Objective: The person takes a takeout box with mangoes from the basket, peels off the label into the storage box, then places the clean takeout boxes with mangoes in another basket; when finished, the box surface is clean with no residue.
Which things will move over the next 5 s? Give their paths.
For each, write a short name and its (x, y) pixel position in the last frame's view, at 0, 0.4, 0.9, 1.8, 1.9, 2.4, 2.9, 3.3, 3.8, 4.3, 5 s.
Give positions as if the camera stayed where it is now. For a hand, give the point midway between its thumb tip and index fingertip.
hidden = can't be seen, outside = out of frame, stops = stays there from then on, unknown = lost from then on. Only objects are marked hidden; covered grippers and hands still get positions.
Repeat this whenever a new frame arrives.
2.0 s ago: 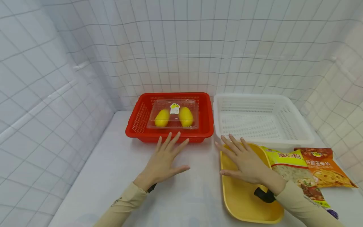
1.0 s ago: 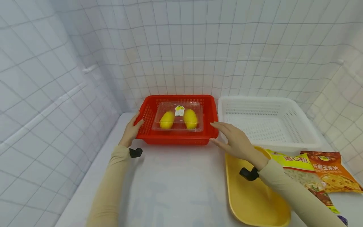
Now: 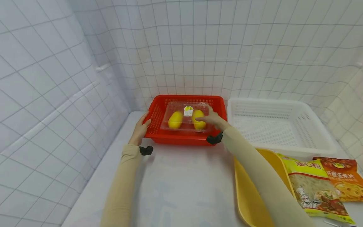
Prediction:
clear plastic takeout box with two mangoes: (187, 118) (186, 118) (190, 115) (215, 122) (214, 130) (204, 164) (189, 174) stops
white and yellow mango label sticker: (188, 111) (188, 111) (190, 109) (220, 116) (219, 125) (209, 155) (190, 165) stops
left hand: (144, 115) (144, 115) (144, 115) (144, 114) (144, 114) (144, 114) (144, 114) (144, 114) (143, 112) (167, 160) (170, 166)
right hand: (196, 112) (199, 114) (203, 109) (241, 125) (241, 132) (230, 160) (213, 168) (209, 170) (209, 171) (209, 170) (202, 149)

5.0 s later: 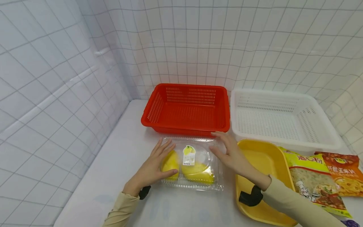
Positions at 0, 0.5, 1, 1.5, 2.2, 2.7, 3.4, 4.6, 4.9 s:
white and yellow mango label sticker: (189, 156) (189, 156) (188, 157) (188, 156) (196, 156) (250, 163) (255, 177) stops
right hand: (204, 141) (185, 151) (184, 156) (184, 155) (197, 154) (250, 162) (251, 171) (293, 124) (319, 114)

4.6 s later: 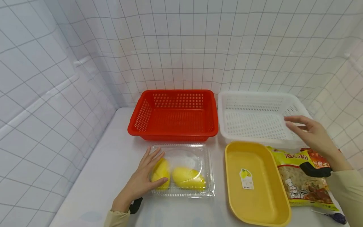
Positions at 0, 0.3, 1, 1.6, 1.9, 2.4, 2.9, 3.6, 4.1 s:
clear plastic takeout box with two mangoes: (180, 171) (180, 171) (180, 171) (179, 171) (180, 171) (192, 149) (239, 104) (256, 118) (257, 120)
left hand: (161, 165) (161, 165) (159, 164) (149, 156) (149, 156) (158, 128) (205, 88) (232, 106) (229, 107)
right hand: (279, 123) (301, 111) (302, 117) stops

